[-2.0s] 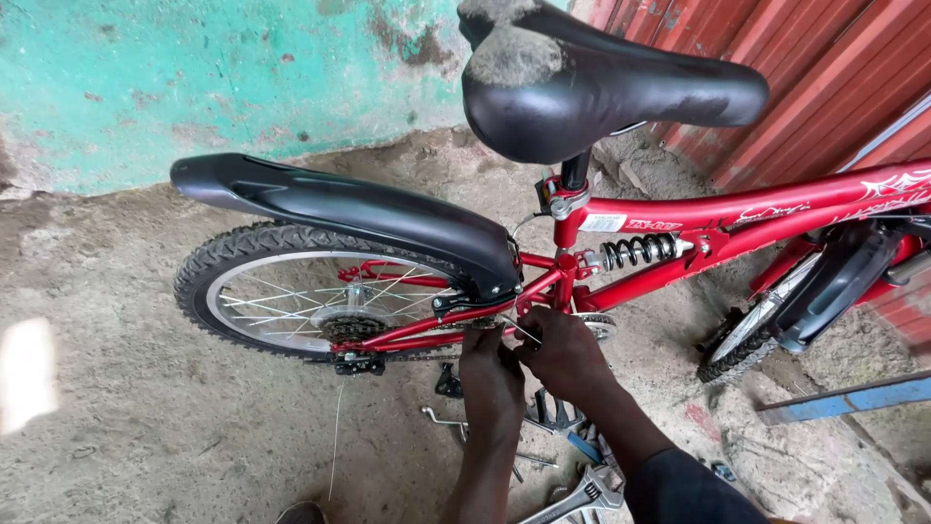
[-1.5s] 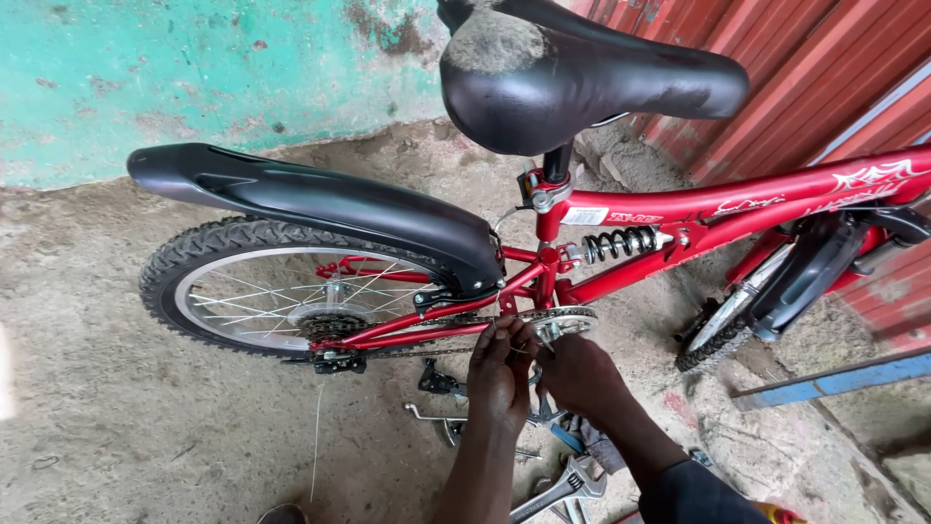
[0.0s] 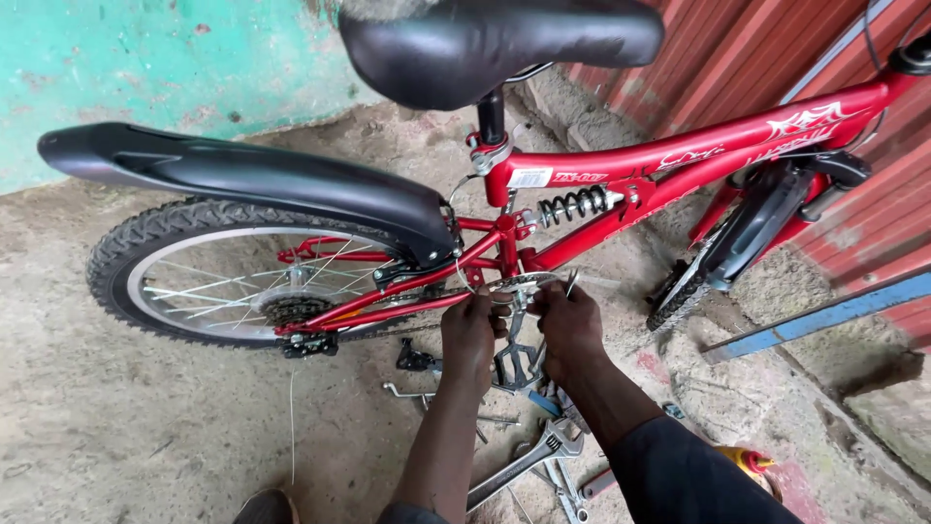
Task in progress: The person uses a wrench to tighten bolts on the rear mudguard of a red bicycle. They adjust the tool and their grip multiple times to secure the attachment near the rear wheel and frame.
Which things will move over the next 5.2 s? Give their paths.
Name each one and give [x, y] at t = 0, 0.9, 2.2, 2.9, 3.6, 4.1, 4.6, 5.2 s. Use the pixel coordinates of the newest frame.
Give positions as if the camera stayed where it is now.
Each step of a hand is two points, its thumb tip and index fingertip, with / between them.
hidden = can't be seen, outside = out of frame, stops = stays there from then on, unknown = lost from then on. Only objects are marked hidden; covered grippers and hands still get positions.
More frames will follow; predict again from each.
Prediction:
small silver wrench: [570, 284] [456, 287] [478, 303] [482, 294] [490, 313] [489, 329] [498, 352] [559, 277]
thin steel brake cable: [473, 284] [436, 295] [466, 285] [462, 295] [478, 281] [469, 273] stops
left hand: [482, 288]/[508, 294] [418, 303]/[419, 290] [449, 307]/[454, 296] [444, 303]/[467, 306] [474, 260]/[488, 259] [478, 287]/[483, 293] [464, 273]/[486, 283] [460, 274]/[482, 274]
right hand: [550, 282]/[540, 290] [451, 298]/[451, 286] [463, 310]/[472, 310] [473, 312]/[482, 321] [486, 313]/[497, 321] [491, 331]/[498, 345] [503, 363]/[509, 365] [524, 263]/[521, 265]

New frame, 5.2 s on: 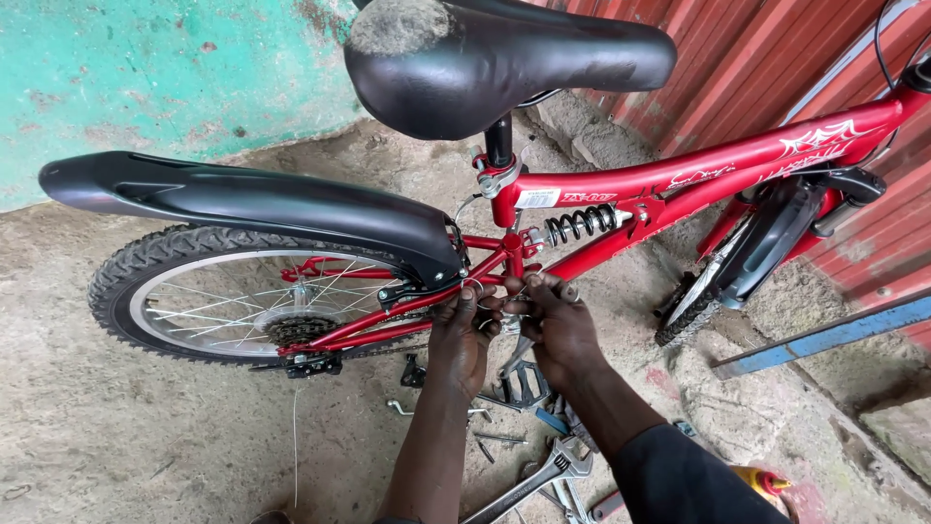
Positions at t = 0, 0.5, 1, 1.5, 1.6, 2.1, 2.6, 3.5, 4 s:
small silver wrench: [566, 293] [526, 297] [489, 276] [492, 295] [496, 289] [537, 264] [508, 288] [500, 292] [535, 283]
left hand: [467, 289]/[488, 288] [470, 290]/[472, 281] [469, 293]/[469, 285] [474, 297]/[473, 288] [473, 295]/[470, 286] [468, 289]/[462, 281] [467, 292]/[461, 279] [471, 287]/[470, 289] [503, 277]/[493, 274]
right hand: [530, 278]/[527, 281] [506, 306]/[506, 312] [480, 288]/[473, 283] [469, 301]/[464, 290] [479, 291]/[473, 288] [506, 260]/[511, 249] [493, 297]/[483, 292] [484, 293]/[481, 285] [512, 276]/[504, 282]

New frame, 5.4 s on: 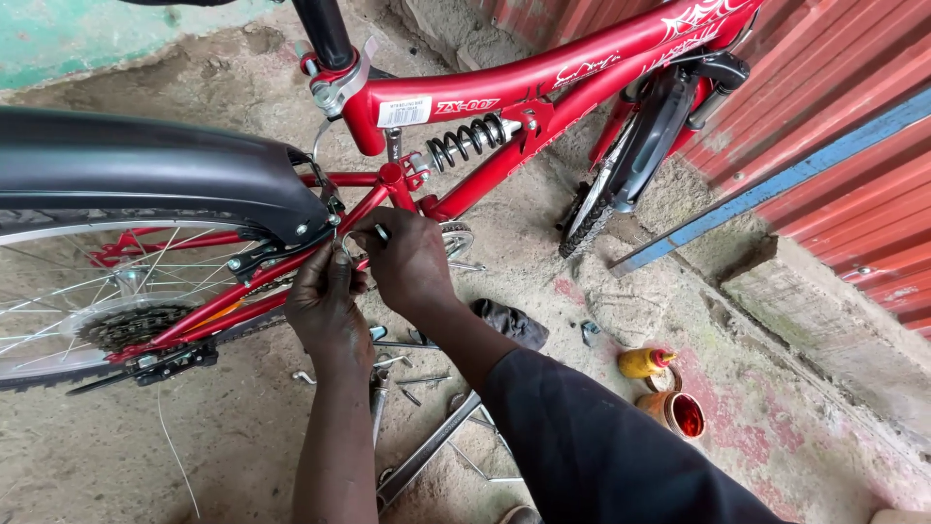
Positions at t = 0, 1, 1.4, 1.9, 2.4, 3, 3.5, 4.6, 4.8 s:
left hand: [339, 254]/[334, 239] [341, 258]/[345, 256] [348, 266]/[347, 265] [335, 262]/[340, 258] [329, 264]/[339, 255] [329, 271]/[338, 262] [319, 273]/[331, 268] [330, 258]/[326, 252] [341, 256]/[334, 245]
right hand: [363, 239]/[354, 232] [355, 237]/[350, 230] [354, 231]/[347, 223] [349, 230]/[348, 234] [342, 250]/[341, 245] [350, 241]/[344, 239] [350, 237]/[346, 232] [346, 243]/[348, 243] [344, 245]/[347, 243]

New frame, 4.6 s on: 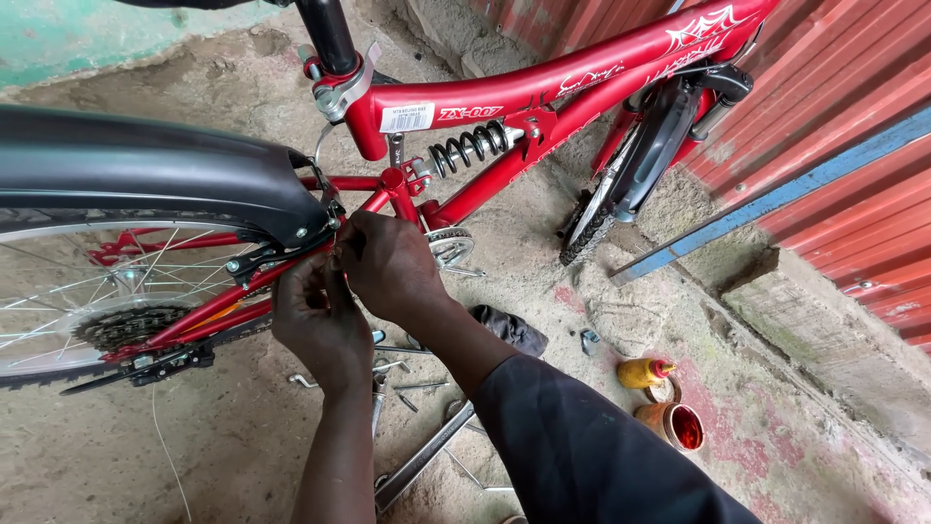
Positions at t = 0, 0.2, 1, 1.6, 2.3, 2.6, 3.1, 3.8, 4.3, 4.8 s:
left hand: [328, 263]/[325, 257] [340, 261]/[333, 250] [339, 262]/[331, 267] [343, 260]/[344, 259] [318, 264]/[324, 265] [325, 259]/[326, 260] [338, 261]/[336, 255] [332, 265]/[343, 273] [332, 263]/[332, 258] [335, 261]/[330, 260]
right hand: [344, 249]/[346, 248] [342, 251]/[345, 249] [343, 257]/[342, 252] [338, 262]/[341, 262] [340, 257]/[341, 259] [336, 259]/[339, 266] [339, 261]/[341, 266] [334, 270]/[340, 271] [346, 265]/[357, 268] [353, 257]/[359, 272]

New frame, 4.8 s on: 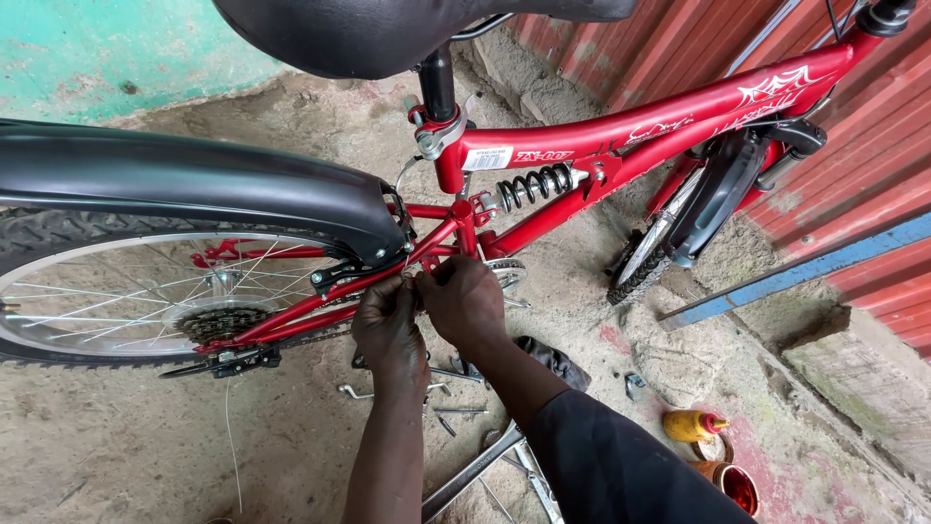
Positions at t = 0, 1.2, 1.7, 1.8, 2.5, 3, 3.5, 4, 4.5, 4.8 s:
small silver wrench: hidden hidden hidden hidden [460, 312] [443, 353] [428, 397] [438, 404] [435, 402] [435, 421]
left hand: [409, 279]/[405, 278] [406, 285]/[404, 280] [372, 284]/[378, 288] [382, 287]/[391, 291] [330, 309]/[353, 300] [308, 298]/[339, 302] [315, 300]/[335, 306] [320, 301]/[331, 301] [293, 328]/[312, 321] [260, 372]/[258, 373]
right hand: [427, 278]/[429, 292] [430, 288]/[427, 274] [414, 272]/[421, 269] [416, 273]/[422, 268] [456, 211]/[454, 220] [414, 268]/[412, 268] [393, 311]/[414, 300] [385, 316]/[409, 307] [387, 319]/[400, 311] [384, 341]/[390, 325]

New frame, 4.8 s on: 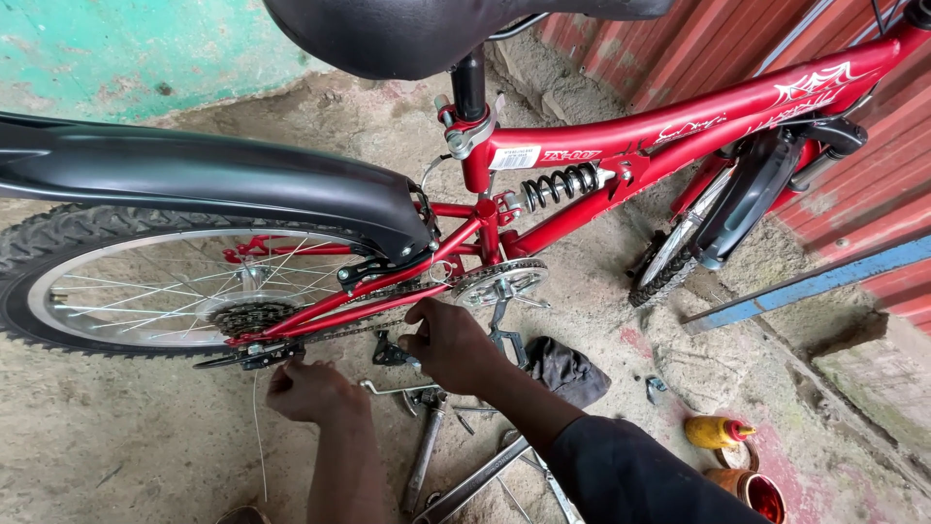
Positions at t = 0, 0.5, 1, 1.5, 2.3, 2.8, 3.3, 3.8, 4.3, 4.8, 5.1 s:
small silver wrench: [456, 419] [456, 451] stops
left hand: [284, 365]/[282, 366] [364, 327]/[363, 319] [390, 295]/[348, 293] [395, 290]/[358, 306] [396, 285]/[354, 305] [404, 293]/[360, 307] [407, 270]/[349, 263] [380, 270]/[347, 287] [382, 285]/[356, 311] [380, 290]/[354, 306] [393, 278]/[341, 268]
right hand: [407, 339]/[413, 323] [449, 330]/[476, 327] [475, 393]/[510, 355] [472, 358]/[490, 358] [423, 350]/[435, 375] [445, 369]/[452, 378] [432, 348]/[426, 358] [456, 382]/[460, 391] [444, 378]/[457, 380] [500, 281]/[493, 295] [542, 213]/[534, 217]

